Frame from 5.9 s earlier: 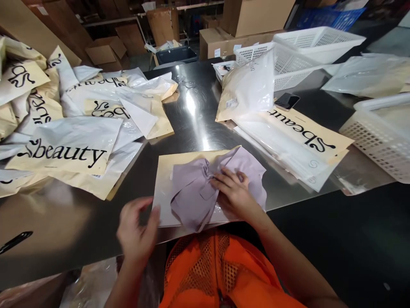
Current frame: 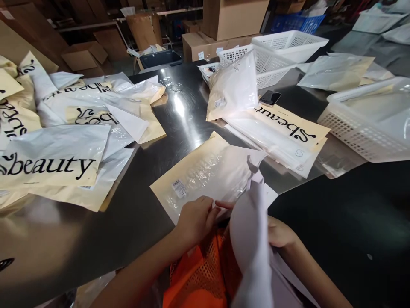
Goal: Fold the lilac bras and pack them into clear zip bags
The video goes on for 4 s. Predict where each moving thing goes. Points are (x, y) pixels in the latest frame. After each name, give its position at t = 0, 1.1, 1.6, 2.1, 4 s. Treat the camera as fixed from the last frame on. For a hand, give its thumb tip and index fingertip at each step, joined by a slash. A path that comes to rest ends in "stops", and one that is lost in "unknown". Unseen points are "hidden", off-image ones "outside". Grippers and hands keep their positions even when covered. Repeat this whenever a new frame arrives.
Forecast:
lilac bra: hidden (228, 207) (218, 200) (206, 193) hidden
clear and cream zip bag: (208, 175) (223, 173) (218, 184) (222, 183) (217, 142)
left hand: (214, 208)/(213, 213) (207, 205)/(219, 199) (226, 202)/(227, 209) (203, 185)/(196, 195) unknown

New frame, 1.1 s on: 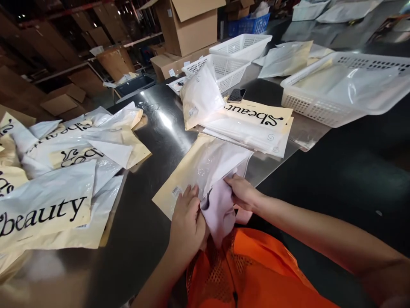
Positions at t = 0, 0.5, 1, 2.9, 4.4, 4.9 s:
lilac bra: (220, 205) (207, 202) (195, 198) hidden hidden hidden
clear and cream zip bag: (199, 175) (192, 187) (200, 184) (192, 149) (188, 183) (187, 196)
left hand: (194, 209)/(205, 200) (210, 201)/(212, 208) (184, 191)/(181, 203) unknown

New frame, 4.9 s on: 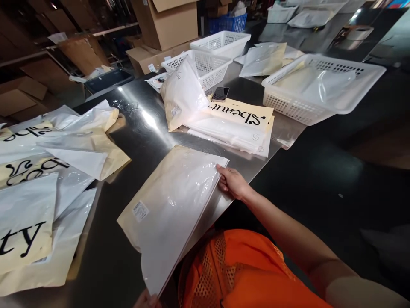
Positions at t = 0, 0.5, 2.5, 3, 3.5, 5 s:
clear and cream zip bag: (172, 210) (156, 194) (178, 177) (219, 85) (274, 33) (274, 33)
left hand: (153, 251)/(150, 253) (4, 240)/(43, 230) unknown
right hand: (215, 163)/(225, 176) (209, 111)/(193, 122) (187, 177)/(183, 184) (281, 22)/(262, 24) (204, 164)/(201, 156) (215, 179)/(196, 184)

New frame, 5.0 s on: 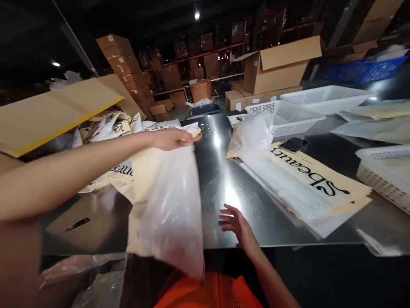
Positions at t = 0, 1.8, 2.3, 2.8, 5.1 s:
lilac bra: hidden hidden hidden (227, 202) (204, 198)
clear and cream zip bag: (168, 205) (218, 190) (223, 189) (244, 196) (179, 205)
right hand: (240, 209)/(224, 206) (259, 210)/(257, 226) (234, 212)/(235, 213) (260, 206)/(258, 206) (207, 209)/(214, 213)

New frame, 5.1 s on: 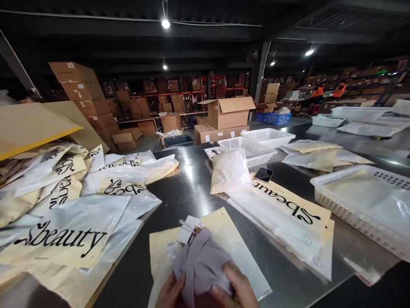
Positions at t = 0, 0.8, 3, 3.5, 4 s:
lilac bra: (202, 264) (198, 278) (193, 203) (201, 233) (202, 283)
left hand: (183, 273)/(189, 269) outside/(119, 307) (54, 229)/(46, 241) outside/(42, 296) outside
right hand: (213, 287)/(219, 287) (266, 273)/(279, 277) unknown

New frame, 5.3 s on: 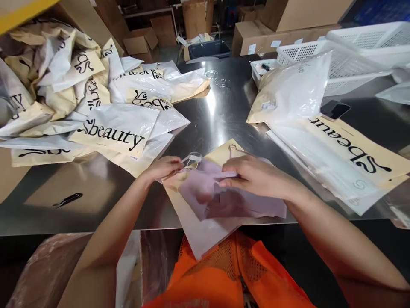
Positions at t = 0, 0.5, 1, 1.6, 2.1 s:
lilac bra: (227, 192) (231, 192) (227, 194) (225, 201) (234, 190)
left hand: (186, 166)/(179, 169) (179, 158)/(182, 166) (151, 169)/(157, 165) (193, 172)/(202, 165) (245, 211)/(241, 187)
right hand: (221, 182)/(232, 182) (244, 192)/(218, 197) unknown

